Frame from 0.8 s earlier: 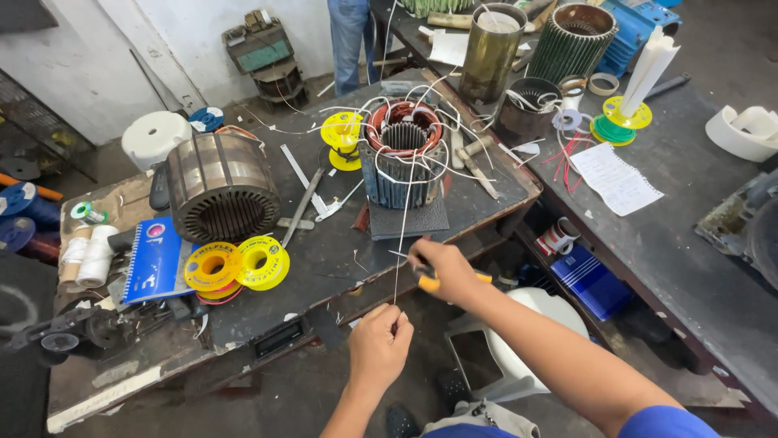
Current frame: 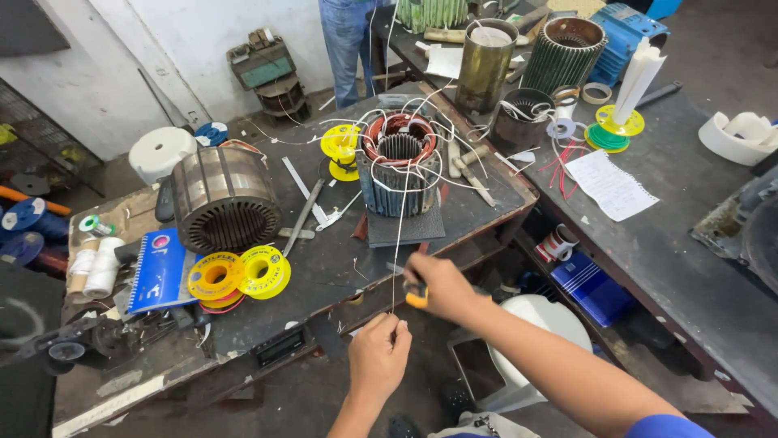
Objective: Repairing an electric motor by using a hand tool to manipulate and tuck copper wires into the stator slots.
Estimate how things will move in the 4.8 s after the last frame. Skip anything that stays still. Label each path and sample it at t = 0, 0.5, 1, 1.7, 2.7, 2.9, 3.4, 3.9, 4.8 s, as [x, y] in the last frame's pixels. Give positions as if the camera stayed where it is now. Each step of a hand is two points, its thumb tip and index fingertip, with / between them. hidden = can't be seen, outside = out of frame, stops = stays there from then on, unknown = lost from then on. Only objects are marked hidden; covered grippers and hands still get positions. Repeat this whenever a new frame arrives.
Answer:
orange and black scissors: [416, 290] [447, 298] [468, 296] [430, 332] [419, 275] [425, 319] [422, 291] [425, 305] [421, 280]
white-sleeved copper lead wire: [399, 243] [375, 216] [398, 230] [400, 242] stops
left hand: [400, 326]/[390, 346] [339, 301]/[328, 285] [395, 314]/[385, 331] [398, 328]/[388, 347] [395, 328]/[385, 345] [392, 326]/[380, 346] [399, 325]/[388, 347] [402, 327]/[392, 348] [405, 336]/[392, 356]
right hand: [411, 289]/[419, 283] [429, 293]/[423, 282] [432, 280]/[435, 281] [418, 328]/[422, 318] [417, 281]/[420, 268] [421, 317]/[422, 307] [417, 289]/[418, 279] [423, 306]/[417, 298] [420, 285]/[418, 276]

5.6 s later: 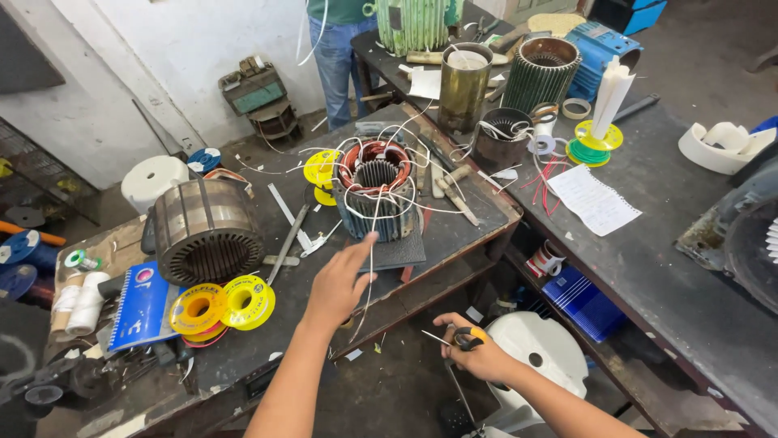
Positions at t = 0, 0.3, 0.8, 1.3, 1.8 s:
orange and black scissors: [464, 339] [484, 330] [490, 313] [493, 297] [487, 259]
white-sleeved copper lead wire: [371, 262] [417, 203] [430, 206] stops
white-sleeved copper lead wire: hidden hidden [407, 142] [398, 204] [371, 219]
left hand: [372, 275]/[374, 233] [372, 182]/[386, 182] [406, 125]/[409, 157] [403, 223]/[415, 206] [377, 225]/[370, 243]
right hand: [451, 349]/[435, 326] [466, 338]/[455, 326] [473, 322]/[460, 312] [478, 310]/[464, 300] [465, 265]/[461, 257]

